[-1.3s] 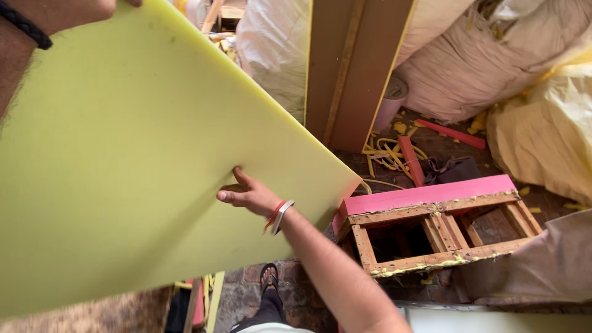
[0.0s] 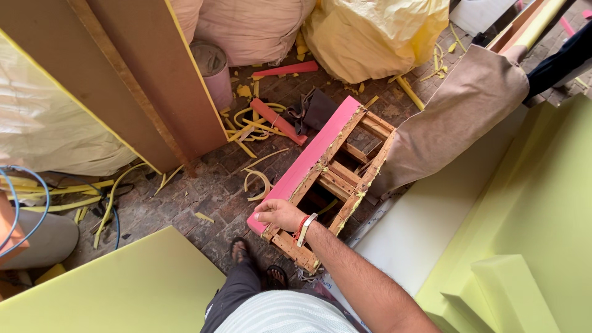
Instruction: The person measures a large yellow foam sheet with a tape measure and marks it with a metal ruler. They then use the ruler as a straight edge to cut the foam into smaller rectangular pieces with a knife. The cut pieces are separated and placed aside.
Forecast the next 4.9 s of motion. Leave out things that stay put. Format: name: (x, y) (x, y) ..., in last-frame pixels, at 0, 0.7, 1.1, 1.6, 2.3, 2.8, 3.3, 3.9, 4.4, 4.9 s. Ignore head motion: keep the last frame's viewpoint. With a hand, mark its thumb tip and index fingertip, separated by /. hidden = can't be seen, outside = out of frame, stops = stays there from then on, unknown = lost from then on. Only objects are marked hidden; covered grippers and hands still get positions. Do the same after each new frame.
tall brown board with yellow foam edges: (120, 74) (120, 74) (120, 74) (96, 3) outside outside outside outside stops
long wooden slat: (130, 83) (130, 83) (130, 83) (130, 83) (113, 120) (106, 110) (124, 110) (164, 109) (259, 63) (262, 71)
left hand: (151, 271)/(142, 278) (142, 180)/(129, 172) (148, 174)/(147, 167) (90, 75)/(63, 65) (79, 85)/(48, 78) (78, 78)/(39, 65) (97, 65)/(66, 55) (146, 75)/(134, 54) (161, 106)/(161, 103) (152, 221)/(149, 219)
right hand: (256, 217)/(257, 214) (196, 119)/(210, 78) outside outside (113, 38)/(130, 6) (139, 37)/outside outside (162, 124)/(162, 98) (234, 48)/(243, 41) (239, 39)/(256, 29)

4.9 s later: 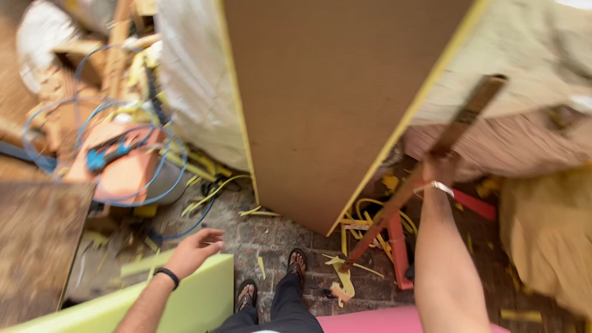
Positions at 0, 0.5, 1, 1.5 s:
large yellow foam sheet: (148, 303) (148, 303) outside (170, 197)
long wooden slat: (421, 176) (386, 186) stops
left hand: (220, 244)/(221, 234) outside outside (94, 332)/outside
right hand: (427, 148)/(454, 149) (221, 225)/(219, 211) (55, 277)/(71, 241) (295, 153)/(309, 142)

